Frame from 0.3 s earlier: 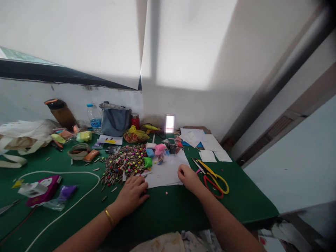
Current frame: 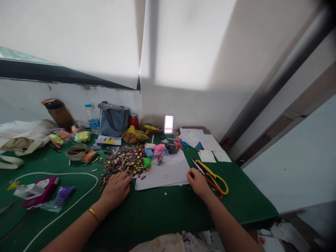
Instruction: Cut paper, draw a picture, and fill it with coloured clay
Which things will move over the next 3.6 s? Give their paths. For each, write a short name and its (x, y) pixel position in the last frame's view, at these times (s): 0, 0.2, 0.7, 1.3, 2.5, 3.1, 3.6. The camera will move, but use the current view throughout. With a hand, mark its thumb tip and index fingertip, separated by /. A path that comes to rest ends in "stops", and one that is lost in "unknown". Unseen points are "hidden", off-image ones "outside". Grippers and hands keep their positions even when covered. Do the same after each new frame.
stack of white paper: (163, 172) (163, 172) (163, 172) (166, 173) (165, 182) (160, 184) (167, 184)
red and yellow scissors: (209, 178) (209, 178) (209, 178) (216, 174) (214, 176) stops
left hand: (130, 183)/(133, 182) (141, 181)/(145, 179) (141, 179)/(143, 180) (154, 188)/(157, 188) (158, 180)/(162, 173) (142, 171)/(144, 165) (158, 194)/(162, 179)
right hand: (188, 174)/(189, 177) (181, 178)/(180, 180) (185, 187)/(182, 188) (207, 175)/(202, 172) (169, 166)/(165, 160) (165, 190)/(160, 178) (170, 166)/(165, 159)

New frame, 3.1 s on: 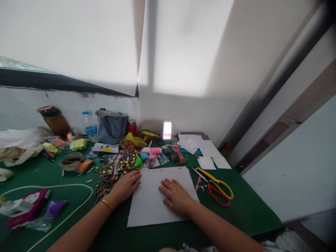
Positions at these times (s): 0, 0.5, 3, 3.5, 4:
stack of white paper: (159, 196) (167, 196) (169, 212) stops
single white paper sheet: (159, 196) (166, 196) (185, 208) (171, 195) (163, 192)
left hand: (140, 182)/(142, 175) (157, 206)/(161, 189) (148, 200)/(153, 200) (139, 192)/(141, 189) (142, 195)/(145, 190)
right hand: (164, 202)/(159, 188) (169, 175)/(164, 167) (188, 187)/(181, 174) (186, 190)/(187, 187) (179, 199)/(179, 196)

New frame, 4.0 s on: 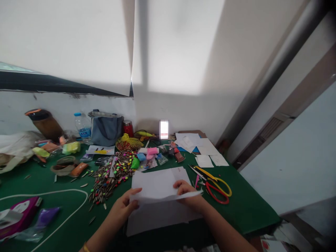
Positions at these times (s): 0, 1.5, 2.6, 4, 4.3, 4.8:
single white paper sheet: (160, 193) (150, 198) (153, 201) (156, 207) (159, 208) (159, 208)
red and yellow scissors: (212, 185) (212, 185) (212, 185) (183, 198) (188, 200) (188, 200)
yellow utility knife: (204, 172) (204, 172) (186, 171) (189, 174) stops
black pen: hidden hidden hidden (214, 176) (205, 176) (190, 176)
right hand: (177, 200)/(177, 196) (170, 189)/(170, 174) (188, 174)/(188, 168) (184, 197)/(182, 191) (204, 182)/(201, 176) (212, 178)/(207, 172)

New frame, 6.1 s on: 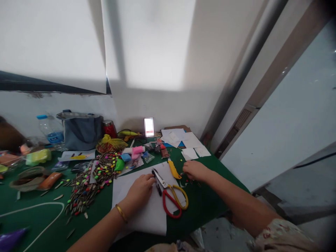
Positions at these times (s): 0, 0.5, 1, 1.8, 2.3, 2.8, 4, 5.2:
pink plastic sculpting tool: (172, 180) (165, 184) (164, 182) (164, 183) (163, 185) (161, 186) (149, 187) (144, 182)
yellow utility knife: (174, 170) (174, 170) (174, 170) (174, 170) (174, 170) (174, 170) (174, 166) (184, 166)
small white paper square: (202, 151) (202, 151) (202, 151) (202, 151) (214, 154) (202, 151) (204, 154) (204, 154)
left hand: (151, 186)/(159, 181) (164, 182)/(164, 188) (160, 183)/(161, 187) (160, 185)/(162, 187) (159, 185)/(161, 189) (157, 186)/(159, 190) (143, 188)/(147, 190) (138, 184)/(142, 184)
right hand: (187, 173)/(186, 173) (177, 179)/(174, 174) (188, 168)/(185, 164) (219, 158)/(218, 156) (215, 156)/(213, 155) (205, 156)/(201, 152) (178, 172)/(177, 161) (159, 184)/(157, 174)

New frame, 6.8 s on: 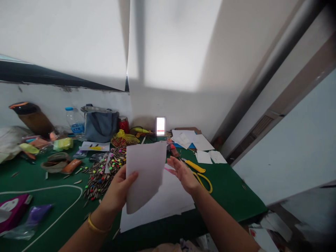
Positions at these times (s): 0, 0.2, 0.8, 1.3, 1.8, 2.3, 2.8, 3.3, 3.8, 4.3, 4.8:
single white paper sheet: (145, 175) (151, 178) (150, 181) (151, 184) (148, 186) (150, 184) (148, 190) stops
left hand: (139, 174)/(139, 165) (142, 171)/(141, 163) (143, 178)/(143, 173) (140, 175)/(142, 171) (138, 172)/(137, 170) (141, 183)/(142, 181) (138, 175)/(139, 170) (136, 171)/(136, 168) (136, 171)/(137, 168) (136, 171)/(137, 167) (133, 165)/(136, 166)
right hand: (181, 166)/(171, 158) (167, 172)/(160, 166) (159, 177)/(160, 172) (160, 178)/(158, 177) (159, 177)/(165, 184) (161, 176)/(163, 183) (160, 180)/(162, 185) stops

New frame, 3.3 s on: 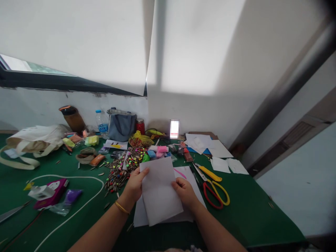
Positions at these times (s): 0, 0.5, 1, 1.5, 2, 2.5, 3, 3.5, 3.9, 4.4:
single white paper sheet: (160, 190) (160, 190) (160, 190) (161, 188) (166, 180) (171, 175) (167, 182) (164, 185) (163, 188) (167, 177)
left hand: (151, 169)/(151, 166) (151, 169)/(151, 166) (151, 169)/(151, 166) (148, 163)/(151, 165) (152, 172)/(154, 179) (127, 218)/(127, 216) (157, 176)/(157, 173) (153, 164)/(153, 167) (147, 157)/(147, 163) (160, 177)/(157, 181)
right hand: (172, 182)/(173, 188) (172, 182)/(174, 188) (172, 182)/(173, 187) (173, 180)/(175, 186) (178, 177)/(180, 182) (181, 175)/(181, 179) (177, 178)/(178, 182) (175, 181)/(174, 183) (175, 181)/(175, 186) (180, 176)/(178, 180)

